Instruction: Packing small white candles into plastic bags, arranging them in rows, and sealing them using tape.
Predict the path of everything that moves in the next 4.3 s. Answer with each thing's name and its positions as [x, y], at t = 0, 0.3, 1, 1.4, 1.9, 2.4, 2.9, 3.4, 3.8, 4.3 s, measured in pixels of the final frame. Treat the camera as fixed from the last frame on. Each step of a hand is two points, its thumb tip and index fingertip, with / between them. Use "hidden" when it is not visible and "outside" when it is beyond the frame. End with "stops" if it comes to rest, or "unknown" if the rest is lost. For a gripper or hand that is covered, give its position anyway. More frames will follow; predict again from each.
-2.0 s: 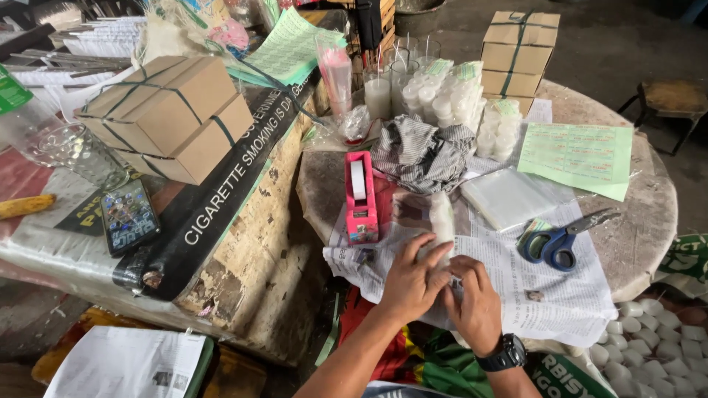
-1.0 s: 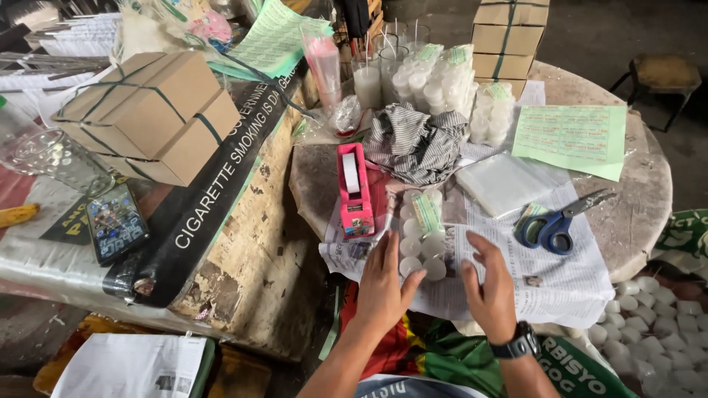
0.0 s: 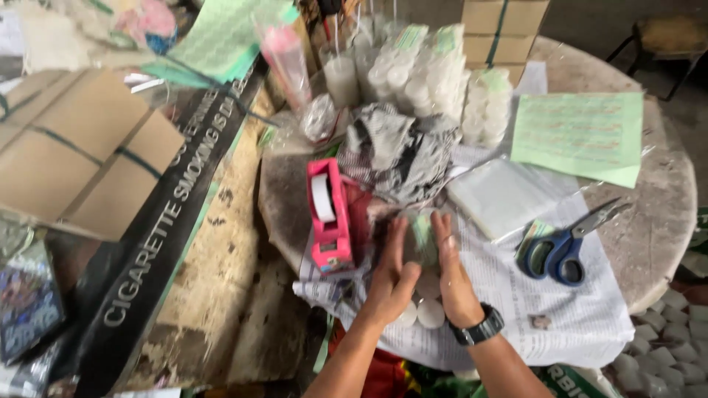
plastic pack of white candles with green label: [421, 268] [425, 257] [441, 247] [427, 264] [427, 246] [498, 197] [490, 93] stops
left hand: [414, 263]/[403, 220] [436, 264]/[396, 218] [440, 264]/[410, 224] [418, 268]/[396, 249] [408, 264]/[395, 235] [425, 265]/[423, 240] [428, 262]/[426, 247] unknown
right hand: [446, 240]/[435, 214] [484, 232]/[467, 210] [466, 228]/[459, 202] [462, 253]/[468, 230] [442, 250]/[446, 224] [517, 193]/[528, 167] [515, 78]/[518, 69] [479, 116]/[495, 87] [493, 131]/[516, 95] [495, 377]/[487, 354]

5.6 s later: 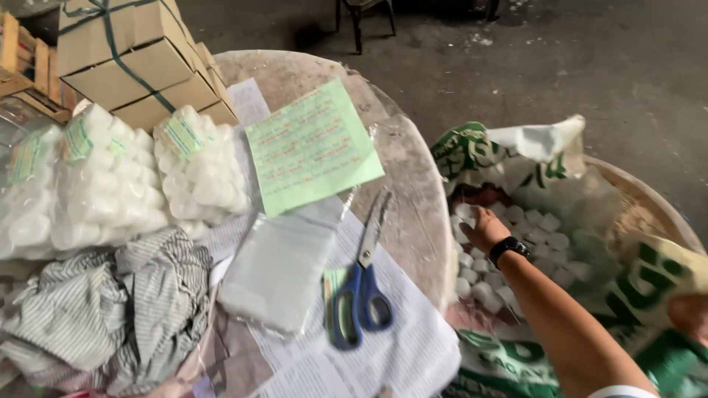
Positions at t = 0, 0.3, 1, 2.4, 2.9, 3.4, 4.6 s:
grey striped cloth: [116, 310] [116, 310] [116, 310] outside hidden hidden outside
blue-handled scissors: [362, 282] [362, 282] [362, 282] [362, 282] [362, 282] [362, 282] [352, 307]
right hand: [463, 224]/[474, 207] [480, 206]/[485, 199] unknown

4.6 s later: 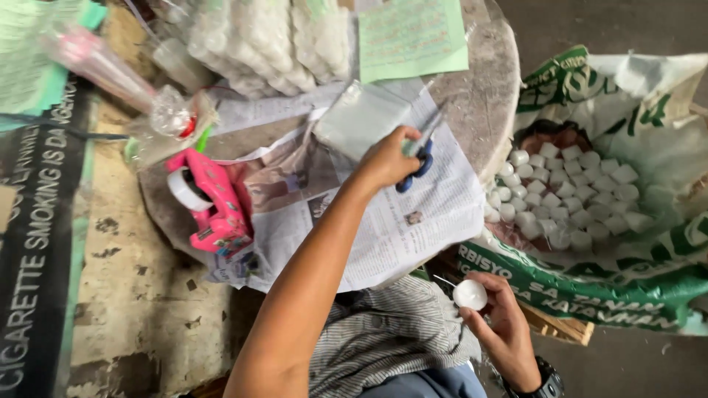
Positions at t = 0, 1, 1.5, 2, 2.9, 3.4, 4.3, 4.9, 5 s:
blue-handled scissors: [420, 153] [361, 318] [400, 314] [401, 316] [401, 314] [398, 226] [359, 303] [408, 205] [405, 194]
small white candle: [470, 295] [456, 288] [452, 291] [431, 303] [434, 300] [434, 300] [428, 295] [436, 289] [445, 291]
left hand: [418, 165]/[418, 141] [370, 348]/[368, 308] [401, 358]/[388, 308] [400, 352]/[390, 308] [394, 341]/[385, 317] [383, 265]/[378, 226] [355, 337]/[348, 288] [379, 225]/[388, 208] [386, 207]/[394, 204]
right hand: [466, 305]/[470, 277] [455, 301]/[458, 262] [448, 304]/[453, 265] [423, 312]/[421, 276] [427, 306]/[425, 278] [426, 306]/[423, 274] [434, 304]/[429, 272] [441, 307]/[440, 271] [448, 309]/[449, 273]

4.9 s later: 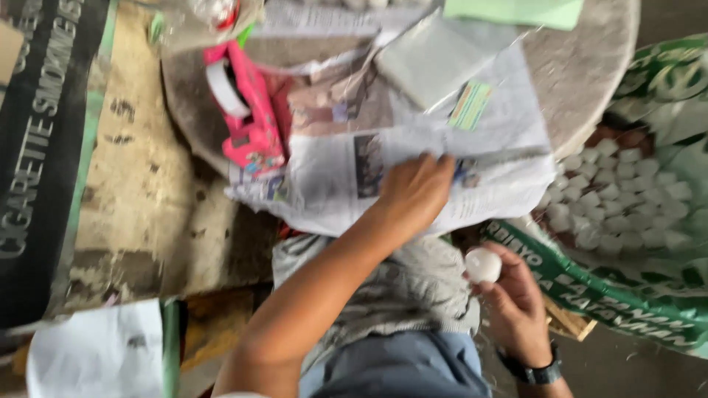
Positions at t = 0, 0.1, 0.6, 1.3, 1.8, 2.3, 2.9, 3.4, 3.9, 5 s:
grey striped cloth: [393, 287] [393, 287] [393, 287] [351, 277] [316, 282] [290, 288] [308, 285] [297, 291] [289, 292] [265, 290]
blue-handled scissors: [470, 169] [468, 156] [474, 149] [458, 148] stops
small white candle: [482, 265] [492, 269] [485, 271] [568, 265] hidden hidden hidden [440, 270] [453, 263] [459, 251]
left hand: [432, 184]/[446, 167] [444, 166]/[450, 165] [441, 152]/[446, 152] [471, 293]/[471, 296] [430, 261]/[435, 249] [436, 269]/[436, 252] [443, 293]/[453, 274] [397, 266]/[399, 253] [391, 257]/[395, 241] [403, 257]/[406, 241]
right hand: [486, 284]/[488, 247] [493, 288]/[498, 252] [484, 287]/[490, 253] [567, 277]/[579, 249] [441, 280]/[450, 242] [447, 283]/[456, 245] [457, 288]/[460, 244] [454, 276]/[434, 258] [466, 273]/[457, 243] [463, 267]/[477, 247]

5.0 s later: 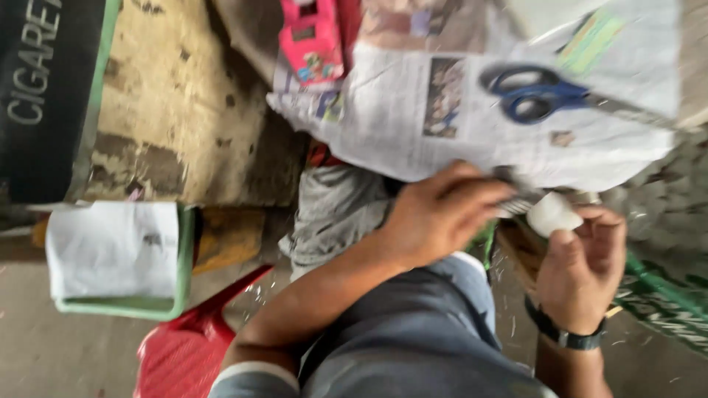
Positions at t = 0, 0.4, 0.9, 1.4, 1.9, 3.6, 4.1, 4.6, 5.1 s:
grey striped cloth: [348, 216] [342, 231] [344, 219] [358, 220] [373, 226] hidden hidden [478, 167] [438, 209]
small white candle: [553, 216] [525, 222] [533, 210] [534, 204] [536, 196] outside stops
small white candle: hidden hidden hidden hidden hidden hidden hidden [691, 202] [603, 220]
left hand: [494, 209]/[509, 192] [508, 209]/[524, 186] [477, 199]/[487, 184] [518, 226]/[529, 211] [505, 205]/[519, 179] unknown
right hand: [562, 234]/[581, 216] [513, 242]/[556, 206] [541, 232]/[535, 189] [537, 218]/[535, 191] [521, 213]/[570, 183] outside [574, 167]/[578, 163] [688, 222]/[703, 187] [591, 242]/[635, 203]

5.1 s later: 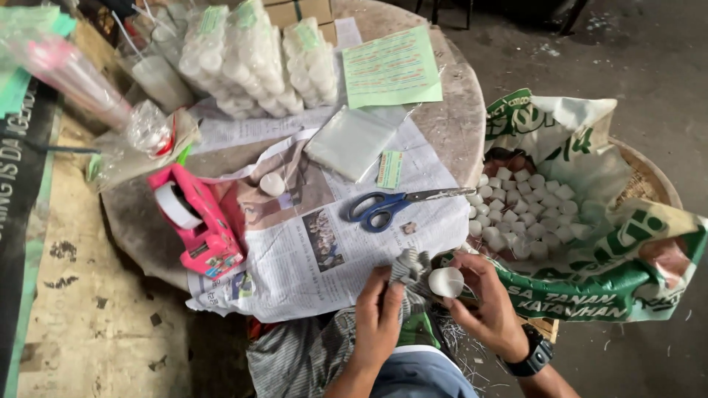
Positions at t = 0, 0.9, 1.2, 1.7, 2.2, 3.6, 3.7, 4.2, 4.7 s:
grey striped cloth: [337, 337] [378, 347] stops
blue-handled scissors: [395, 203] [394, 201] [397, 206] [377, 319] [417, 302] [424, 298] [425, 298] [391, 221] [378, 192]
small white candle: [446, 282] [453, 281] [464, 279] [465, 272] [460, 277] [457, 277] [458, 276] [469, 266] [471, 264]
left hand: [398, 284]/[407, 271] [381, 220]/[382, 203] [371, 212]/[390, 189] [392, 333]/[390, 302] [427, 353]/[400, 306] [430, 342]/[410, 313] [428, 340]/[412, 319] [374, 263]/[367, 235] [367, 207]/[373, 212]
right hand: [448, 301]/[455, 262] [458, 295]/[451, 264] [471, 291]/[461, 261] [470, 281]/[464, 255] [455, 295]/[472, 262] [450, 291]/[469, 260] [451, 290]/[470, 262] [479, 278]/[479, 252] [489, 271]/[475, 254]

